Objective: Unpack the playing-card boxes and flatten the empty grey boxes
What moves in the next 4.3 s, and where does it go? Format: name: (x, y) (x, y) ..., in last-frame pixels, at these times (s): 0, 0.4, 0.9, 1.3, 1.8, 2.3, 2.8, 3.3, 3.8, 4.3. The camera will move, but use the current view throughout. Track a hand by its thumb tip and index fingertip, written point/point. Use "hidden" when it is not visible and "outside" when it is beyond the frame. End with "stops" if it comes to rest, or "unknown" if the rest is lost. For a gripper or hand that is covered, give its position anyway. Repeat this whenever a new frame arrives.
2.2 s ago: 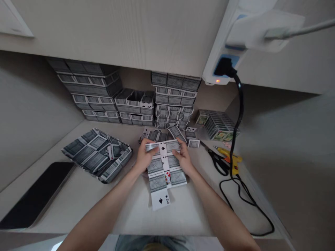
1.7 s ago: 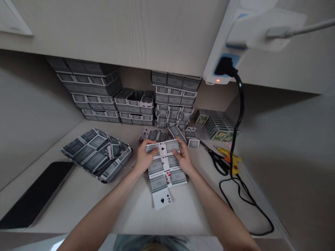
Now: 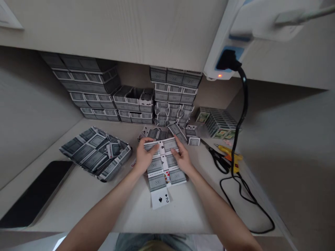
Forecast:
grey woven playing-card panel: (164, 166) (165, 160) (165, 162) (163, 160) (162, 155) (156, 146) (157, 146) (157, 148) (151, 145) (156, 149)
red hearts playing card: hidden hidden hidden hidden hidden hidden hidden hidden (165, 164) (170, 155)
left hand: (157, 144)/(153, 141) (156, 144)/(156, 142) (157, 145)/(158, 144) (153, 143)/(155, 143) (147, 141)/(149, 139) (147, 141)/(146, 139) (147, 144)/(147, 144) (154, 142)/(153, 137) (146, 136)/(152, 138) (152, 140)/(150, 136)
right hand: (172, 149)/(175, 135) (176, 146)/(181, 134) (174, 148)/(179, 136) (178, 145)/(177, 135) (175, 147)/(175, 136) (171, 149)/(172, 138) (173, 149)/(173, 142) (172, 150)/(167, 152) (178, 147)/(172, 152) (172, 162)/(170, 153)

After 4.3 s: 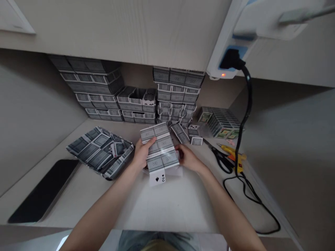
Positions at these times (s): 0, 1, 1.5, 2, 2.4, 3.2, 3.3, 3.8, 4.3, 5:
grey woven playing-card panel: (159, 148) (160, 153) (160, 156) (161, 158) (162, 159) (163, 160) (163, 160) (163, 161) stops
red hearts playing card: (174, 154) (184, 138) (184, 143) (183, 145) (184, 146) (183, 147) stops
left hand: (155, 139)/(153, 135) (160, 143)/(158, 138) (161, 145)/(158, 139) (163, 147)/(161, 143) (164, 148)/(162, 143) (166, 149)/(163, 144) (166, 149)/(163, 145) (166, 150)/(163, 145) (165, 151)/(164, 148) (165, 147)/(163, 147)
right hand: (175, 161)/(173, 153) (190, 137)/(189, 139) (188, 140)/(188, 144) (187, 143)/(186, 146) (186, 142)/(186, 145) (183, 143)/(182, 146) (183, 143)/(182, 146) stops

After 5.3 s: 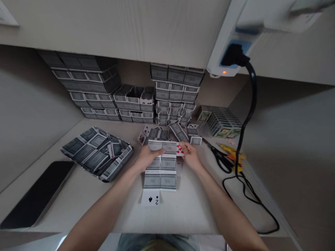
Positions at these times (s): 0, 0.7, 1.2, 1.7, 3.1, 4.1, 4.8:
grey woven playing-card panel: (161, 165) (160, 160) (158, 158) (157, 154) (156, 158) (159, 158) (157, 155)
red hearts playing card: (180, 149) (178, 141) (175, 139) (171, 133) (174, 139) (175, 138) (171, 133)
red hearts playing card: hidden hidden (177, 155) (179, 145) (177, 153) (177, 154) (175, 146)
left hand: (164, 151)/(163, 148) (161, 146)/(160, 142) (158, 144)/(158, 141) (155, 141)/(155, 139) (157, 143)/(156, 140) (159, 144)/(157, 141) (155, 141)/(154, 138)
right hand: (180, 144)/(177, 147) (173, 164)/(168, 156) (173, 155)/(176, 155) (185, 141)/(184, 147) (179, 147)/(182, 152) (175, 149)/(176, 153) (172, 165)/(167, 154)

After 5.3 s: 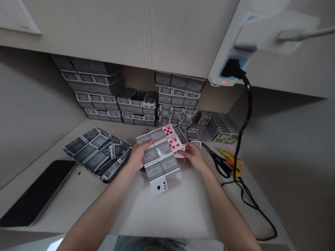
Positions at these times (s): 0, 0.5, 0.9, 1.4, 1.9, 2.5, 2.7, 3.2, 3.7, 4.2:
grey woven playing-card panel: (158, 154) (154, 151) (153, 150) (153, 150) (155, 152) (154, 152) (154, 152) (159, 146) (164, 162) (158, 133)
red hearts playing card: (169, 130) (163, 128) (161, 126) (163, 128) (168, 132) (167, 131) (167, 131) (163, 122) (153, 138) (134, 131)
red hearts playing card: (174, 143) (170, 138) (169, 137) (169, 140) (173, 144) (172, 144) (172, 144) (173, 131) (167, 140) (144, 121)
red hearts playing card: (180, 153) (181, 149) (181, 147) (179, 151) (178, 158) (177, 158) (177, 158) (184, 141) (181, 142) (154, 112)
left hand: (154, 142)/(154, 139) (148, 139)/(148, 137) (147, 139)/(145, 136) (148, 139)/(145, 137) (150, 140)/(148, 137) (150, 140)/(148, 138) (150, 140)/(148, 138) (148, 139)/(147, 136) (153, 147)/(160, 144) (150, 139)/(149, 131)
right hand: (180, 153)/(183, 149) (187, 148)/(187, 149) (187, 147)/(186, 147) (183, 150)/(183, 153) (179, 156)/(179, 158) (175, 157)/(173, 159) (175, 157)/(174, 159) (177, 154)/(174, 149) (185, 156)/(180, 148) (175, 157)/(175, 150)

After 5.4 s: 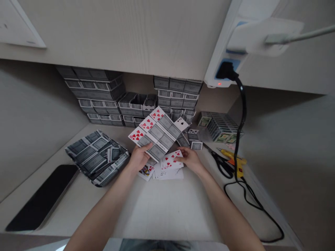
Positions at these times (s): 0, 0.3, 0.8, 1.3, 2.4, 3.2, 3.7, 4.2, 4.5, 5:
grey woven playing-card panel: (159, 137) (160, 138) (159, 138) (159, 138) (158, 138) (159, 141) (160, 142) stops
red hearts playing card: (148, 124) (148, 124) (146, 126) (147, 127) (145, 125) (148, 126) (149, 128) (150, 129) stops
red hearts playing card: (157, 114) (158, 115) (155, 118) (156, 118) (155, 115) (158, 117) (160, 118) (160, 119) stops
red hearts playing card: (172, 159) (172, 155) (189, 140) (189, 140) (186, 143) (186, 144) stops
left hand: (153, 144)/(151, 135) (152, 144)/(150, 135) (149, 143)/(149, 135) (151, 143)/(150, 135) (154, 143)/(151, 136) (156, 145)/(152, 138) (157, 147)/(154, 138) (158, 147)/(155, 139) (158, 148)/(155, 140) (159, 149)/(157, 142)
right hand: (175, 160)/(177, 150) (178, 153)/(180, 154) (194, 143)/(194, 144) (193, 143)/(193, 137) (189, 145)/(188, 137) (190, 145)/(188, 139) stops

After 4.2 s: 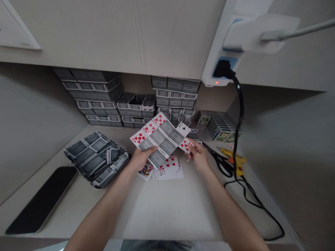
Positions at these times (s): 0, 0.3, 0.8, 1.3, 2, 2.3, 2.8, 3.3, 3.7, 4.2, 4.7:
grey woven playing-card panel: (160, 143) (160, 143) (161, 144) (155, 135) (150, 134) (153, 135) (155, 136) (157, 136) (159, 138) stops
red hearts playing card: (138, 139) (139, 138) (139, 138) (130, 136) (126, 136) (128, 136) (130, 137) (132, 137) (133, 139) stops
red hearts playing card: (149, 129) (150, 129) (151, 130) (139, 124) (134, 123) (138, 123) (140, 124) (142, 124) (144, 126) (148, 128) (144, 126)
red hearts playing card: (159, 119) (160, 120) (162, 120) (148, 113) (142, 111) (146, 112) (149, 113) (151, 112) (154, 114) (158, 116) (154, 113)
red hearts playing card: (186, 146) (185, 146) (186, 146) (180, 132) (175, 128) (177, 131) (179, 133) (182, 135) (183, 137) (186, 141) (186, 136)
red hearts playing card: (169, 163) (169, 163) (169, 163) (169, 163) (174, 151) (178, 146) (177, 149) (178, 149) (179, 151) (180, 153) (180, 150)
left hand: (157, 148)/(154, 139) (157, 148)/(155, 140) (158, 149)/(156, 142) (151, 142)/(149, 135) (147, 139)/(144, 133) (149, 141)/(146, 133) (152, 143)/(149, 136) (155, 144)/(151, 136) (156, 146)/(153, 138) (159, 148)/(156, 141) (159, 147)/(155, 137)
right hand: (188, 145)/(186, 140) (187, 145)/(186, 139) (187, 145)/(186, 139) (176, 157)/(176, 149) (173, 159)/(177, 151) (180, 148)/(178, 150) (178, 150)/(179, 155) (179, 151)/(180, 155) (179, 151)/(181, 157) (178, 151)/(179, 160) (180, 148)/(179, 156)

